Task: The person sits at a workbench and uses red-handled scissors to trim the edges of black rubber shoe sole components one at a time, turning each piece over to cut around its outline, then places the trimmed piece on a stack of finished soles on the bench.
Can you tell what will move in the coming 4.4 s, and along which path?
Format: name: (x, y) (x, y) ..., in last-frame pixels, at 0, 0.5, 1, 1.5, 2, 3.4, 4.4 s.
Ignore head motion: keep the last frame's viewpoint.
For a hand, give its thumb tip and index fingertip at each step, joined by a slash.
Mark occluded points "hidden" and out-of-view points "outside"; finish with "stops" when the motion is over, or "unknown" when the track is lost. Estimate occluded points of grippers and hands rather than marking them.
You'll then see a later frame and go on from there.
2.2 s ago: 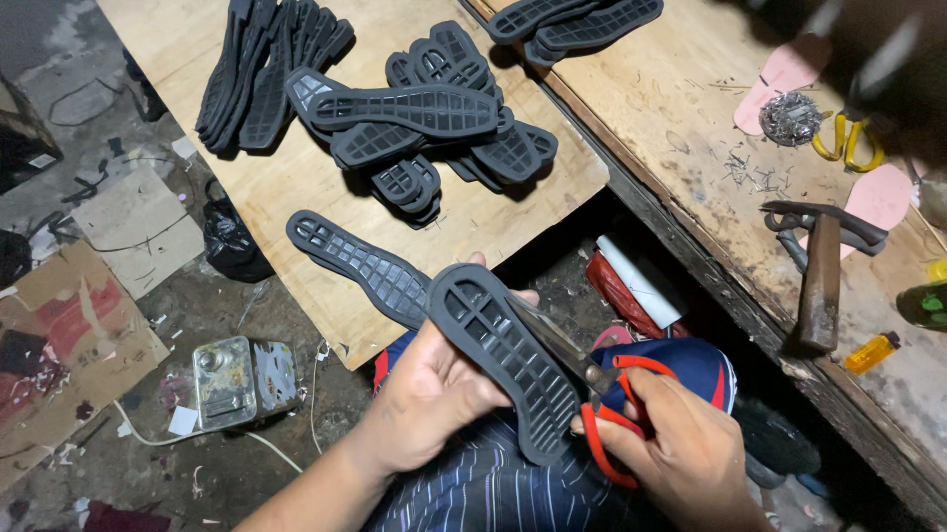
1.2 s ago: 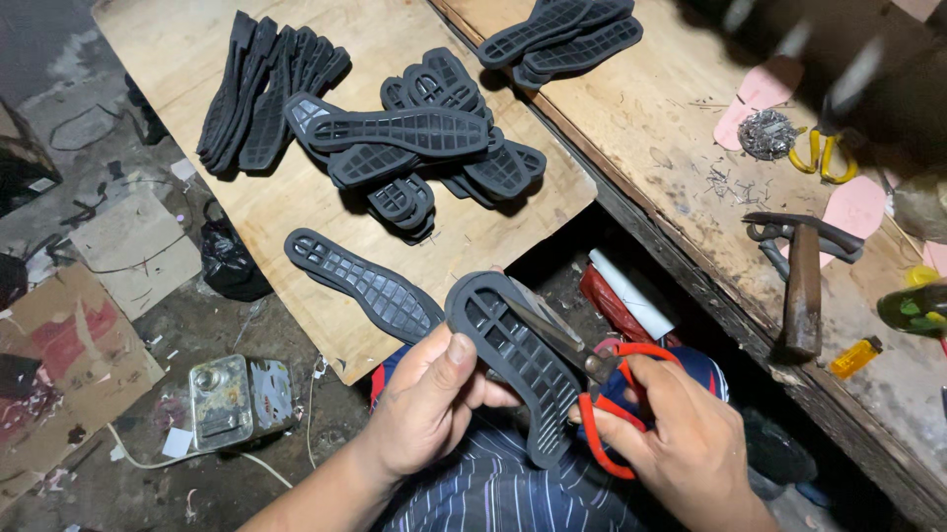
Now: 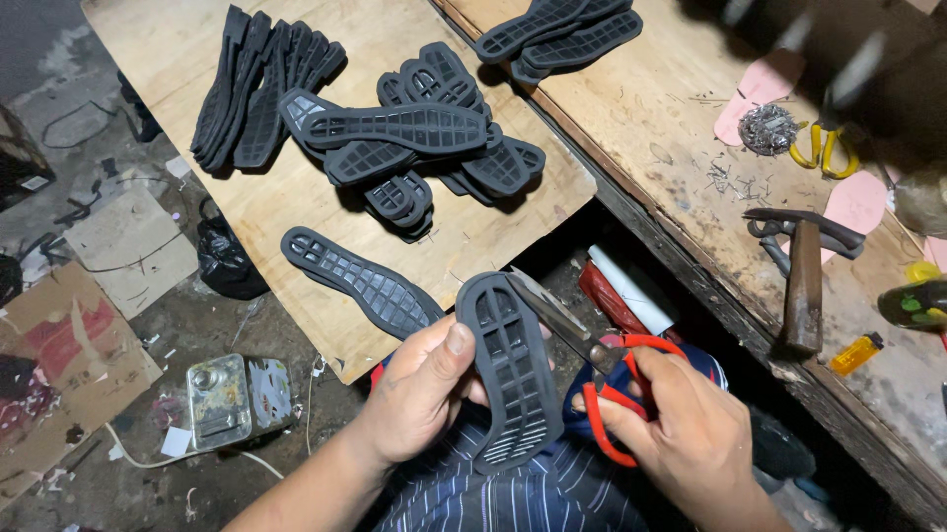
red-handled scissors: (604, 358) (609, 364) (608, 367) (615, 374) (636, 371) (609, 375) (594, 374)
black rubber shoe sole: (512, 374) (488, 392) (463, 408) (447, 424) (514, 356) (396, 325) (398, 326)
left hand: (453, 326)/(525, 334) (449, 321)/(521, 351) (456, 330)/(508, 373) (470, 334)/(502, 387) (462, 341)/(490, 324) (446, 346)/(428, 279) (447, 352)/(430, 288)
right hand: (591, 405)/(633, 355) (595, 414)/(638, 361) (607, 422)/(643, 365) (623, 421)/(652, 363) (626, 413)/(634, 367) (585, 419)/(631, 371) (575, 419)/(618, 376)

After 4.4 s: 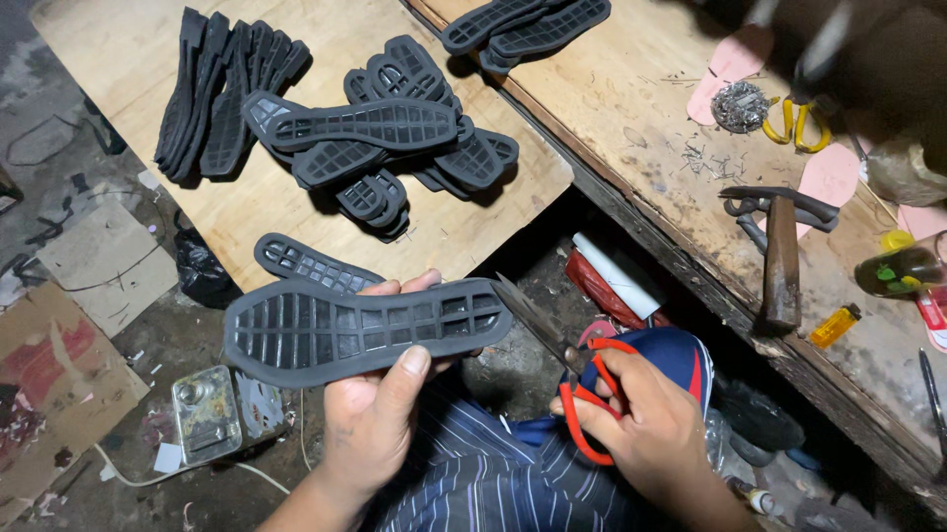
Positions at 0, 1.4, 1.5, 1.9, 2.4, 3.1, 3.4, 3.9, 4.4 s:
red-handled scissors: (576, 362) (571, 384) (572, 384) (572, 386) (574, 388) (571, 388) (570, 389) (568, 383) (568, 381)
black rubber shoe sole: (367, 328) (375, 313) (379, 314) (391, 318) (403, 320) (420, 326) (423, 328) (428, 328) (433, 327)
left hand: (419, 351)/(399, 286) (394, 343)/(403, 275) (391, 341)/(402, 274) (397, 341)/(417, 274) (410, 346)/(430, 278) (443, 368)/(451, 292) (449, 379)/(461, 297) (463, 389)/(464, 297) (481, 401)/(476, 304)
right hand: (559, 409)/(599, 362) (566, 432)/(590, 378) (567, 434)/(593, 382) (568, 435)/(592, 383) (574, 439)/(594, 385) (565, 439)/(592, 388) (566, 438)/(590, 382) stops

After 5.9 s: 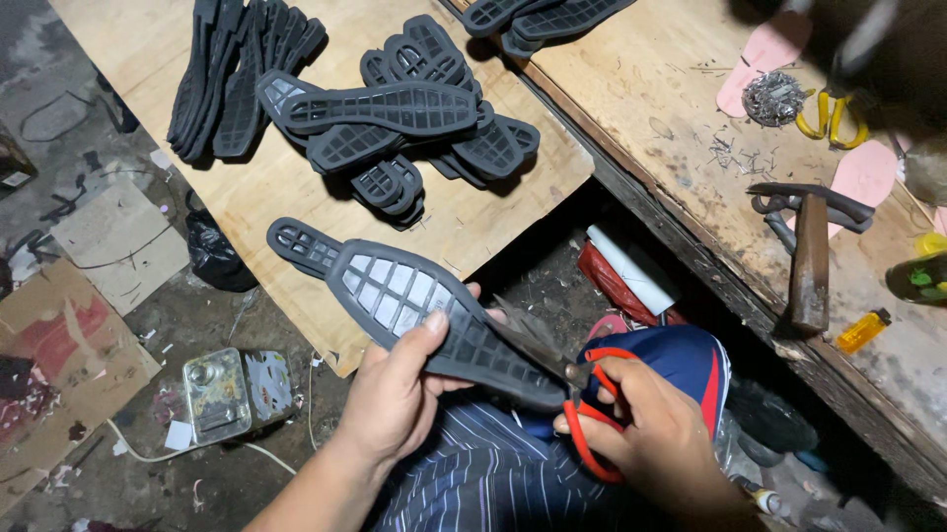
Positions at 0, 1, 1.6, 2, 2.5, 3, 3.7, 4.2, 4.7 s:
red-handled scissors: (577, 377) (575, 376) (583, 378) (584, 380) (583, 375) (586, 372) (590, 371) (597, 367) (611, 365)
black rubber shoe sole: (447, 328) (460, 338) (474, 347) (481, 351) (485, 361) (491, 364) (503, 372) (510, 374) (517, 379)
left hand: (435, 315)/(470, 291) (465, 338)/(511, 317) (481, 358)/(513, 351) (490, 359)/(518, 353) (447, 325)/(488, 309) (459, 329)/(504, 334) (481, 345)/(519, 345) (501, 352)/(540, 362) (512, 359)/(550, 368)
right hand: (562, 427)/(592, 366) (562, 426)/(593, 379) (569, 429)/(603, 368) (570, 431)/(601, 371) (576, 419)/(604, 366) (581, 417)/(610, 364) (586, 417)/(616, 363) (589, 414)/(625, 364) (610, 413)/(639, 355)

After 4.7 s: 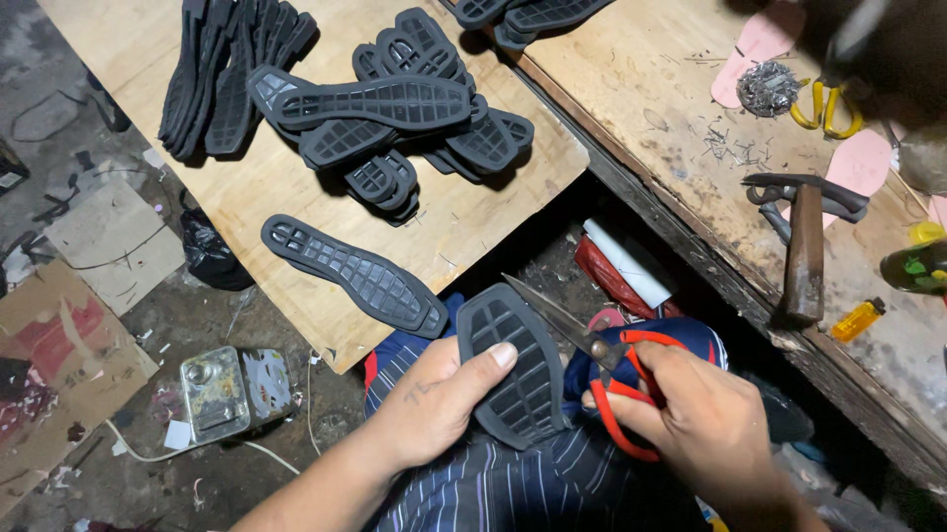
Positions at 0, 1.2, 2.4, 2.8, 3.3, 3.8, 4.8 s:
red-handled scissors: (605, 355) (613, 357) (614, 372) (628, 364) (627, 381) (634, 395) (622, 409)
black rubber shoe sole: (512, 369) (465, 375) (462, 392) (472, 384) (484, 398) (465, 410) (464, 410)
left hand: (507, 350)/(544, 359) (478, 356)/(488, 359) (476, 378)/(483, 379) (482, 377)/(488, 369) (496, 362)/(519, 318) (482, 376)/(514, 346) (477, 386)/(505, 356)
right hand: (605, 403)/(633, 345) (611, 401)/(642, 349) (616, 419)/(646, 365) (607, 416)/(647, 358) (620, 436)/(653, 376) (648, 452)/(661, 392) (641, 452)/(638, 403)

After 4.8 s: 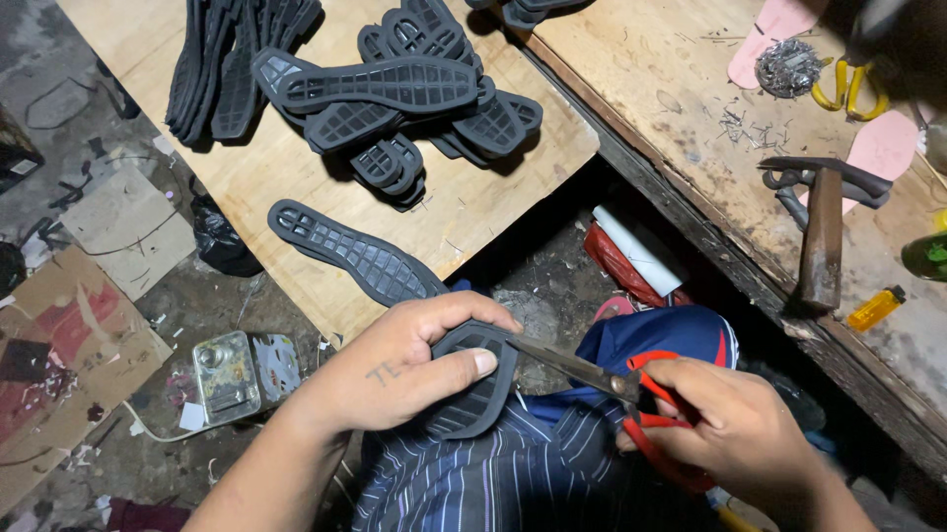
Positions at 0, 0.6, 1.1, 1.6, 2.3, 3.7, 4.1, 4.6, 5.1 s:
red-handled scissors: (624, 390) (625, 371) (706, 325) (704, 322) (619, 356) (611, 358) (623, 358) (625, 367) (626, 368)
black rubber shoe sole: (471, 387) (525, 418) (559, 372) (468, 366) (404, 335) (412, 352) (395, 336) (396, 324) (403, 322)
left hand: (483, 364)/(510, 337) (553, 410)/(545, 335) (510, 410)/(560, 349) (484, 369)/(495, 296) (439, 326)/(417, 261) (452, 350)/(395, 285) (438, 345)/(416, 268) (435, 337)/(429, 255) (444, 340)/(440, 259)
right hand: (642, 432)/(640, 385) (606, 426)/(605, 369) (638, 394)/(642, 336) (634, 380)/(665, 335) (598, 417)/(635, 350) (589, 411)/(634, 359) (610, 414)/(654, 345) (621, 422)/(651, 359) (621, 424)/(654, 364)

